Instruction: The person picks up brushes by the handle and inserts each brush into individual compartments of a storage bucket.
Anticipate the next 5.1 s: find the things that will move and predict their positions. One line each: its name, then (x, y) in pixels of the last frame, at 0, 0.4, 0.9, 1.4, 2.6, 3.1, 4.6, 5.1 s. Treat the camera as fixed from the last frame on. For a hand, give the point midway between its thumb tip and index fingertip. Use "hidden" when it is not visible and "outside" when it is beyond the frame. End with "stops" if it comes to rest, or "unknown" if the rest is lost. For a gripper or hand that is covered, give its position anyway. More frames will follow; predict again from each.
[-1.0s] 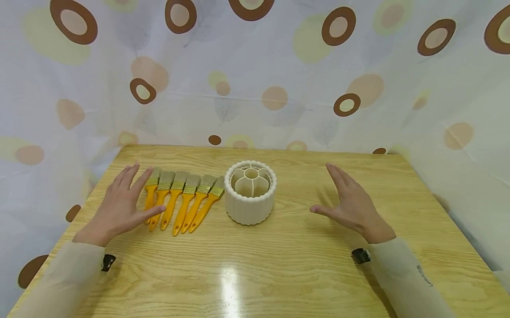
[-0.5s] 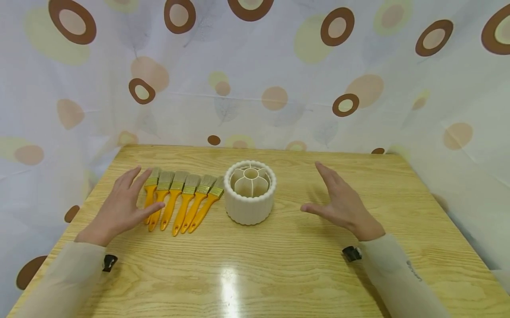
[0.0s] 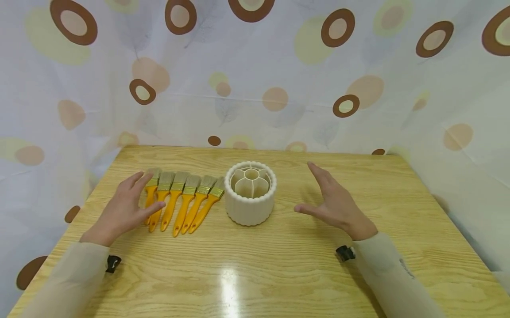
right hand: (306, 185) (298, 182) (289, 181) (277, 182) (270, 182) stops

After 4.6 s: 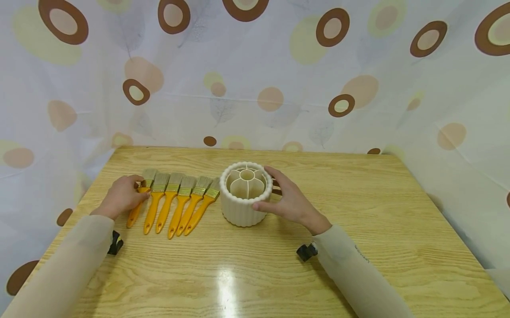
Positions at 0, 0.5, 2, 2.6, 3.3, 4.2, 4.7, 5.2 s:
paintbrush with orange handle: (142, 194) (139, 194) (139, 194) (139, 195) (135, 192) (144, 185) (153, 183) (161, 180)
left hand: (158, 187) (156, 185) (157, 191) (155, 191) (155, 183) (164, 177) (172, 174) (181, 172)

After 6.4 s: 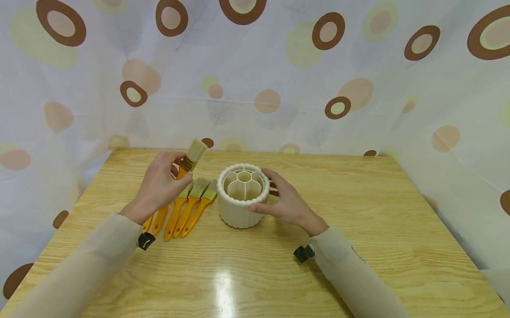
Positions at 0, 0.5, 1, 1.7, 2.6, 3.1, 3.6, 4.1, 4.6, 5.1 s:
paintbrush with orange handle: (180, 175) (189, 172) (198, 166) (210, 154) (222, 147) (227, 146) (231, 154) (233, 161) (231, 166) (231, 170)
left hand: (198, 165) (206, 161) (214, 155) (224, 145) (234, 139) (237, 138) (242, 146) (243, 153) (242, 159) (240, 163)

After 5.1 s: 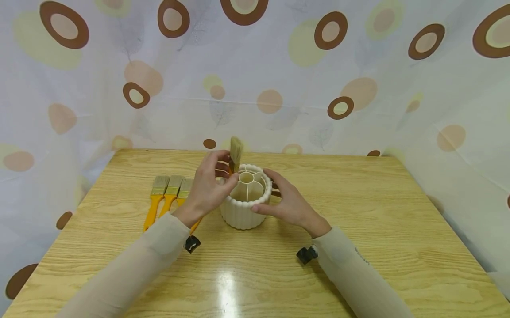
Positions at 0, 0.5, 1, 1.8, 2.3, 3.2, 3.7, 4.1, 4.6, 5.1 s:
left hand: (242, 164) (240, 167) (241, 170) (239, 172) (236, 173) (226, 176) (221, 178) (214, 179) (206, 180) (197, 182)

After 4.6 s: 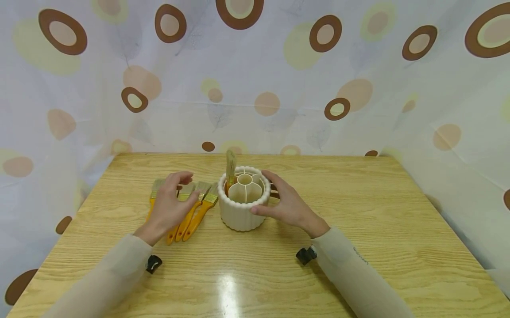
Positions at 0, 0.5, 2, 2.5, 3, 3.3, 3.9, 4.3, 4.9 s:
left hand: (205, 182) (196, 184) (176, 185) (173, 188) (171, 189) (171, 190) (169, 193) stops

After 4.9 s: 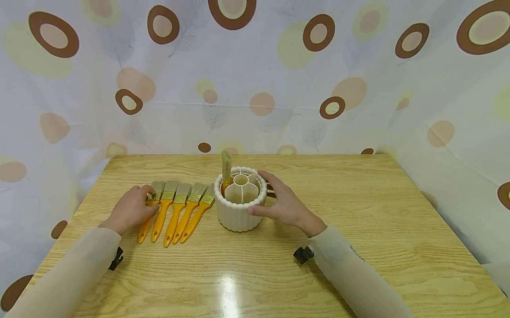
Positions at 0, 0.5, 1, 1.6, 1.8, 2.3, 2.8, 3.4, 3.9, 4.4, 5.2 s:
paintbrush with orange handle: (151, 206) (148, 206) (148, 206) (144, 206) (143, 206) (143, 206) (140, 206) (140, 205) (143, 202) (153, 199) (169, 196)
left hand: (167, 198) (164, 199) (166, 198) (163, 197) (162, 199) (162, 201) (159, 199) (158, 199) (162, 196) (170, 193) (186, 187)

